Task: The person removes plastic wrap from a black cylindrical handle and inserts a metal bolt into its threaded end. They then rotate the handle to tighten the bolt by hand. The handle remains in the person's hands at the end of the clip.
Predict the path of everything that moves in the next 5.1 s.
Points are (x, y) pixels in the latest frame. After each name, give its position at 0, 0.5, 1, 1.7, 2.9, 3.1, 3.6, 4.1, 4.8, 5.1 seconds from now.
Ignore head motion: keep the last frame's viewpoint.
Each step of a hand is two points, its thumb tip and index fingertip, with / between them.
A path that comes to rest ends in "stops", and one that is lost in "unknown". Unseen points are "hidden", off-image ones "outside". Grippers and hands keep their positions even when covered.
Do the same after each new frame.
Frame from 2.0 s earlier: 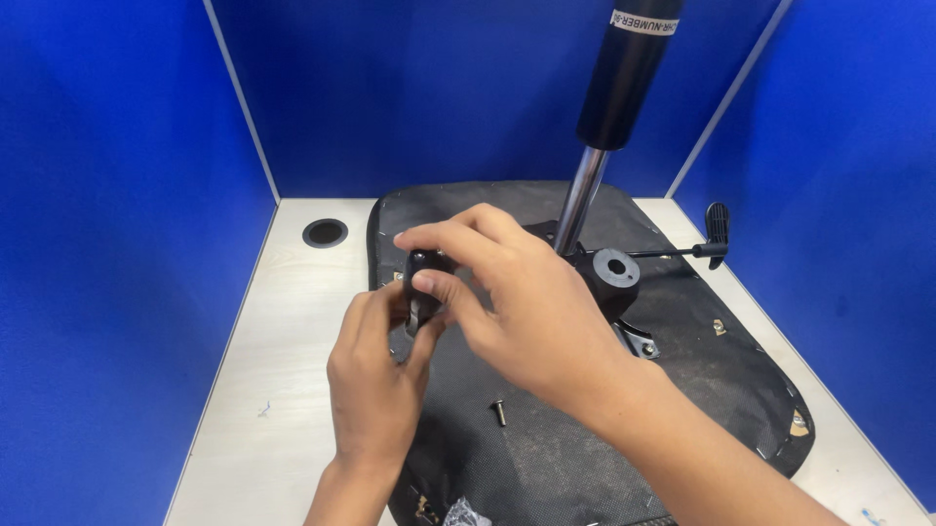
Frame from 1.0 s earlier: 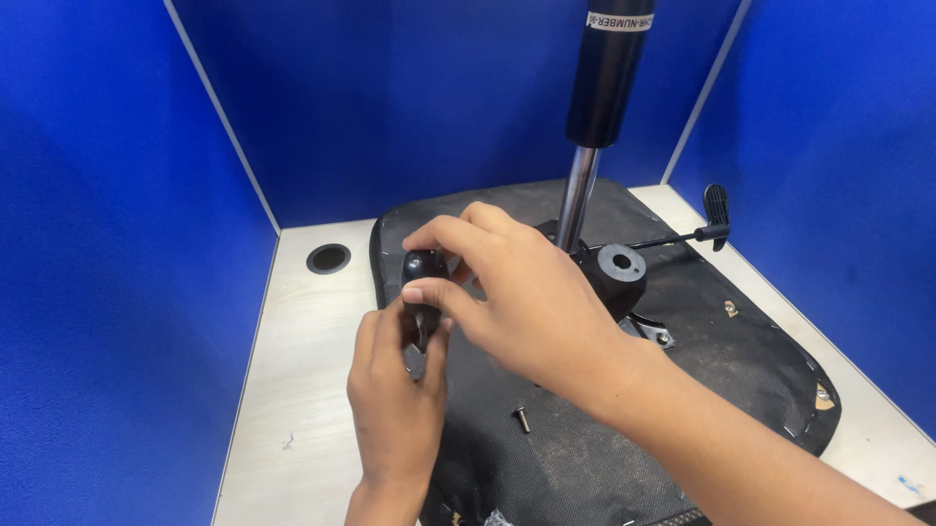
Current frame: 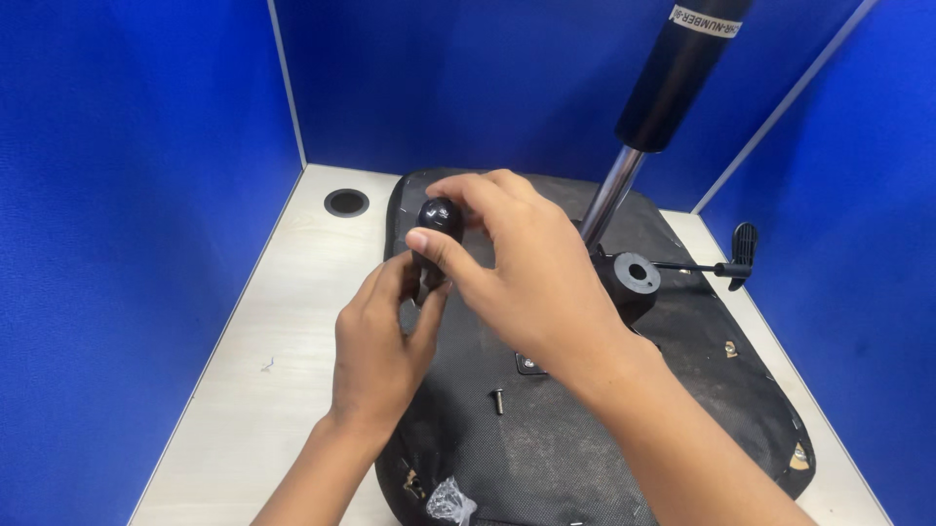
black-handled screwdriver: (434, 245) (415, 262) (409, 255) (410, 255) (412, 261) (409, 261) (388, 262) (450, 241) (435, 254) (408, 265)
left hand: (443, 287)/(427, 258) (442, 287)/(417, 259) (430, 293)/(407, 262) (428, 292)/(405, 267) (430, 298)/(402, 269) (425, 298)/(396, 270) (425, 309)/(388, 268) (462, 279)/(447, 256) (463, 304)/(446, 259) (455, 302)/(435, 263)
right hand: (419, 235)/(432, 191) (434, 244)/(392, 200) (417, 242)/(394, 185) (400, 254)/(382, 200) (429, 244)/(404, 191) (415, 249)/(395, 198) (405, 259)/(385, 208) (460, 234)/(444, 177) (448, 241)/(431, 167) (417, 260)/(390, 202)

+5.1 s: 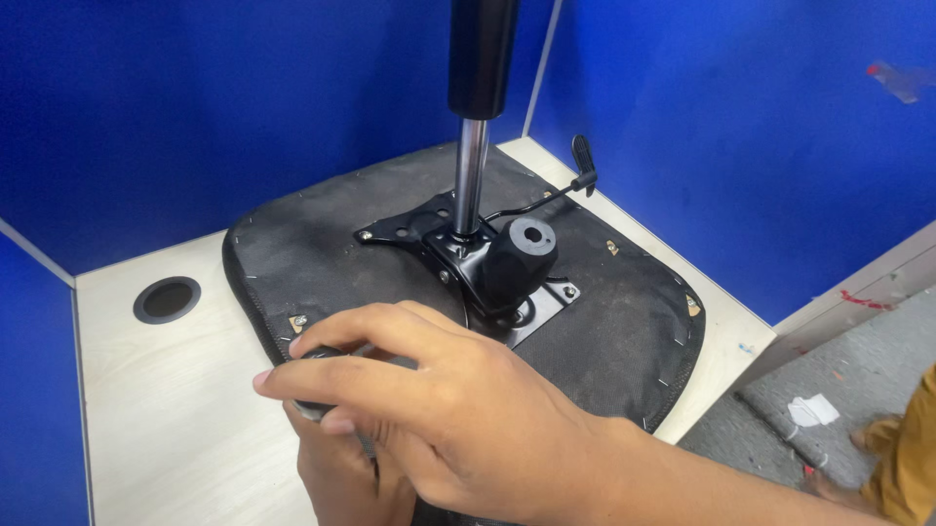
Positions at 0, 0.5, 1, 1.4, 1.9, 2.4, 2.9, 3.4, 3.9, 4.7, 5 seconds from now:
black-handled screwdriver: (320, 400) (338, 394) (304, 378) (289, 375) (262, 412) (290, 414) (317, 388) (308, 382) (309, 417) (297, 402) (295, 381)
left hand: (386, 383)/(337, 352) (384, 394)/(352, 370) (337, 389)/(324, 383) (334, 406)/(306, 396) (321, 433)/(284, 429) (340, 424)/(305, 407) (350, 413)/(314, 386) (346, 408)/(335, 390) (338, 447)/(347, 411) (364, 405)/(328, 372) (337, 420)/(327, 383)
right hand: (343, 423)/(271, 388) (298, 440)/(291, 355) (257, 442)/(252, 369) (250, 428)/(237, 362) (221, 485)/(198, 412) (262, 492)/(230, 421) (313, 447)/(271, 377) (306, 435)/(261, 359) (314, 479)/(229, 411) (283, 473)/(210, 357) (321, 413)/(253, 348)

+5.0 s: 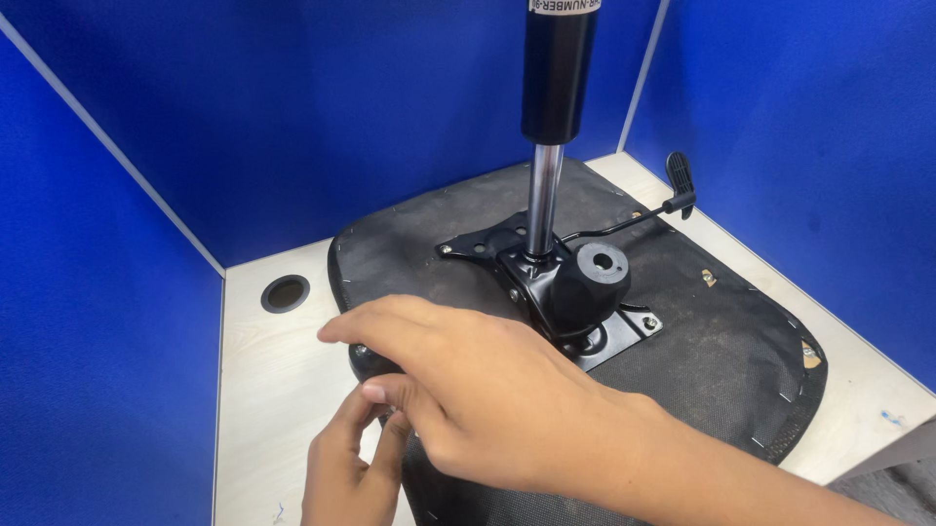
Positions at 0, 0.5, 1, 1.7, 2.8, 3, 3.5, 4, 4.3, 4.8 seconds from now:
black-handled screwdriver: (374, 368) (386, 365) (390, 350) (398, 347) (408, 361) (402, 365) (410, 337) (414, 345) (400, 350) (385, 359)
left hand: (408, 412)/(404, 378) (422, 388)/(400, 346) (430, 397)/(398, 369) (416, 405)/(406, 362) (435, 408)/(406, 395) (439, 397)/(405, 380) (423, 392)/(406, 357) (440, 384)/(414, 365) (429, 383)/(416, 361) (423, 394)/(403, 385)
right hand: (386, 393)/(342, 331) (373, 357)/(344, 314) (354, 388)/(344, 318) (374, 369)/(375, 316) (377, 408)/(382, 314) (366, 398)/(363, 340) (398, 366)/(400, 298) (383, 342)/(379, 295) (388, 346)/(350, 301) (352, 392)/(334, 335)

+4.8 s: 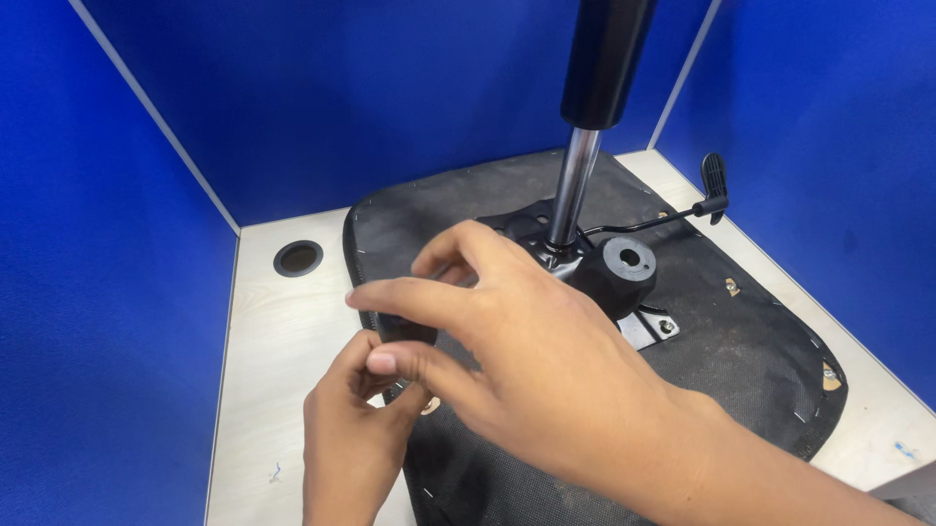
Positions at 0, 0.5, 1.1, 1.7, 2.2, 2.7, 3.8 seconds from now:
black-handled screwdriver: (405, 335) (405, 328) (380, 342) (374, 329) (385, 351) (383, 344) (372, 323)
left hand: (438, 373)/(417, 363) (428, 381)/(420, 345) (423, 385)/(401, 349) (427, 377)/(415, 357) (431, 387)/(411, 353) (413, 387)/(415, 350) (405, 366)/(404, 339)
right hand: (376, 365)/(360, 304) (419, 331)/(385, 280) (376, 361)/(359, 304) (352, 357)/(343, 278) (338, 370)/(323, 327) (348, 363)/(291, 295) (373, 314)/(306, 252)

